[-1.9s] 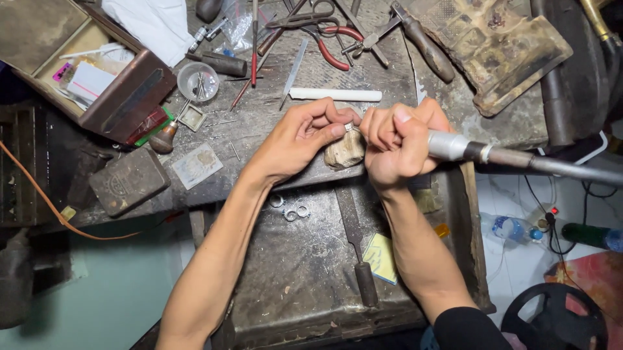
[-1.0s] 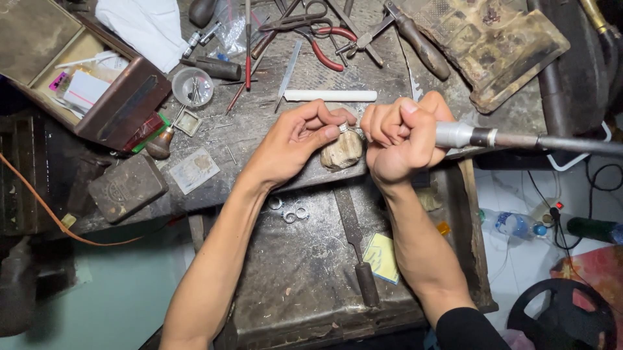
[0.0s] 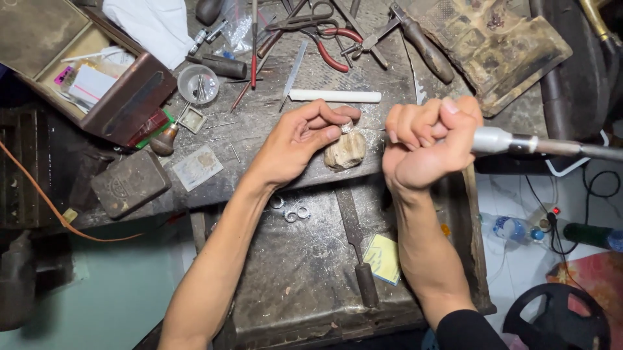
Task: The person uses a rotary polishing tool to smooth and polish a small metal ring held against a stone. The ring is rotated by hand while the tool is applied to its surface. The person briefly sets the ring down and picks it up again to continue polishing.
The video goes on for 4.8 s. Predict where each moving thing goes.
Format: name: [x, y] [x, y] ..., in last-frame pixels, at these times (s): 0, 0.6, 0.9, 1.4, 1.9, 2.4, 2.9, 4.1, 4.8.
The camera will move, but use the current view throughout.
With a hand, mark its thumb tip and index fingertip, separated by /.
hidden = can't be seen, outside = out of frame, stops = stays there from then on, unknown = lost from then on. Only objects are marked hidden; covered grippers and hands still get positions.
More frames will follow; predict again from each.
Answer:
silver rotary tool handpiece: [484, 140] [500, 119] [500, 117] [476, 97] [475, 97] [481, 130] [468, 134] [462, 127] [462, 123]
right hand: [448, 101]/[449, 127] [483, 74]/[466, 109] [491, 71]/[471, 106] [465, 55]/[447, 88] [464, 54]/[446, 86] [463, 91]/[449, 118] [441, 92]/[438, 121] [428, 90]/[432, 117] [422, 89]/[428, 115]

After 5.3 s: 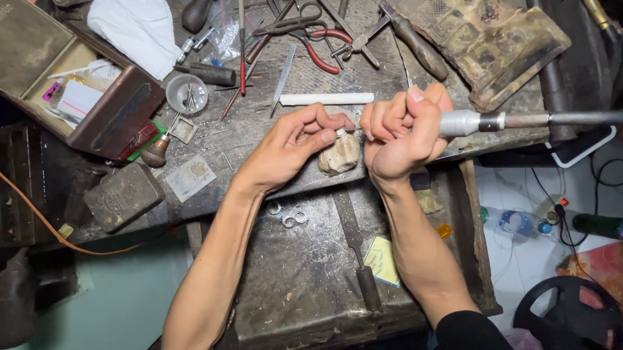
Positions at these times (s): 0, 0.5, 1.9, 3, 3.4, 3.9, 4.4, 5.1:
silver rotary tool handpiece: [455, 123] [452, 124] [493, 120] [476, 118] [459, 139] [450, 141] [450, 138] [454, 130]
left hand: [338, 135]/[339, 136] [339, 134]/[340, 135] [334, 134]/[341, 124] [335, 134]/[345, 117] [335, 135]/[340, 125] [337, 136]/[341, 130] stops
right hand: [412, 89]/[419, 115] [411, 89]/[418, 116] [457, 83]/[458, 113] [459, 76]/[442, 106] [430, 100]/[424, 128] [411, 105]/[414, 132] [407, 107]/[416, 128] [409, 103]/[419, 122]

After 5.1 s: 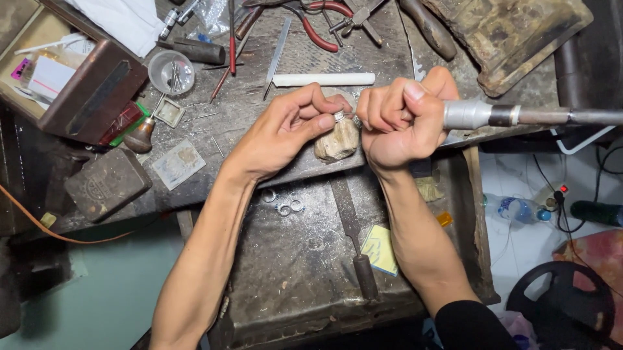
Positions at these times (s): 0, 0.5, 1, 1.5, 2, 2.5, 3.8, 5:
silver rotary tool handpiece: [461, 115] [461, 111] [459, 109] [497, 87] [473, 79] [470, 79] [464, 117] [447, 113]
left hand: [335, 121]/[340, 116] [335, 120]/[326, 122] [335, 121]/[329, 119] [333, 123]/[335, 115] [328, 125]/[334, 107] [328, 123]/[335, 103] [332, 118]/[337, 109] [334, 118]/[334, 120]
right hand: [413, 85]/[423, 105] [408, 88]/[420, 107] [406, 83]/[415, 105] [468, 41]/[452, 77] [454, 30]/[437, 67] [454, 31]/[437, 65] [427, 76]/[426, 109] [394, 75]/[404, 106]

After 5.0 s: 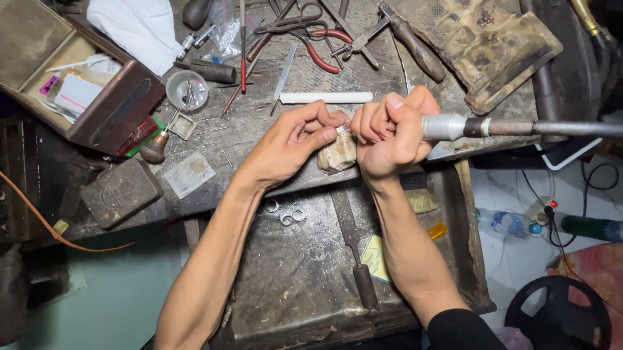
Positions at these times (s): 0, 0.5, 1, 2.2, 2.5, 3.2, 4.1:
silver rotary tool handpiece: [438, 127] [438, 127] [485, 134] [470, 102] [462, 99] [466, 122] [439, 131]
left hand: [337, 132]/[337, 133] [338, 133]/[338, 135] [336, 133]/[342, 122] [334, 136]/[339, 112] [336, 135]/[340, 112] [334, 135]/[339, 121] [337, 132]/[337, 130]
right hand: [391, 95]/[400, 122] [389, 95]/[401, 123] [446, 100]/[446, 125] [446, 63]/[435, 93] [444, 59]/[431, 88] [438, 85]/[427, 117] [396, 94]/[401, 123]

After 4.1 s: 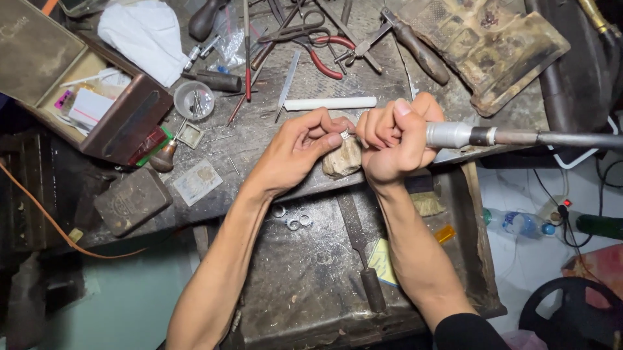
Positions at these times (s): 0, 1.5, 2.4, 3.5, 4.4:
silver rotary tool handpiece: [443, 135] [459, 128] [475, 110] [463, 102] [463, 131]
left hand: [341, 138]/[341, 136] [343, 138]/[344, 130] [339, 146]/[336, 133] [332, 134]/[337, 118] [341, 142]/[345, 129]
right hand: [399, 100]/[405, 129] [413, 100]/[418, 124] [464, 67]/[441, 94] [460, 57]/[434, 90] [448, 91]/[426, 121]

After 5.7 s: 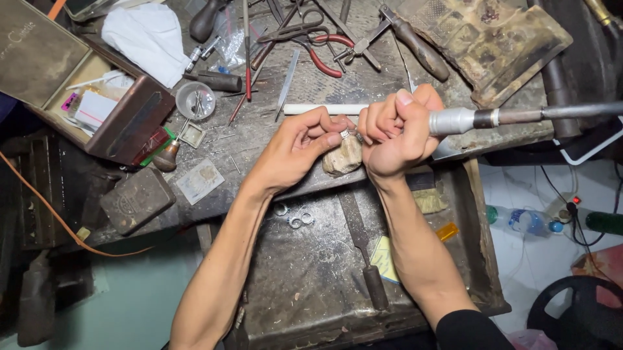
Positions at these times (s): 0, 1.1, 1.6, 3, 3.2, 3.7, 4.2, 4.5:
silver rotary tool handpiece: [447, 122] [449, 118] [452, 122] [520, 140] [517, 137] [469, 128] [458, 131] [452, 131]
left hand: [340, 138]/[339, 136] [341, 137]/[340, 135] [340, 138]/[342, 133] [339, 144]/[336, 113] [340, 142]/[337, 114] [341, 134]/[347, 122] [341, 137]/[344, 127] [343, 137]/[345, 130]
right hand: [402, 91]/[408, 119] [403, 90]/[410, 117] [408, 90]/[414, 119] [490, 99]/[479, 128] [488, 93]/[470, 124] [453, 90]/[433, 120] [429, 94]/[425, 122] [417, 96]/[420, 124]

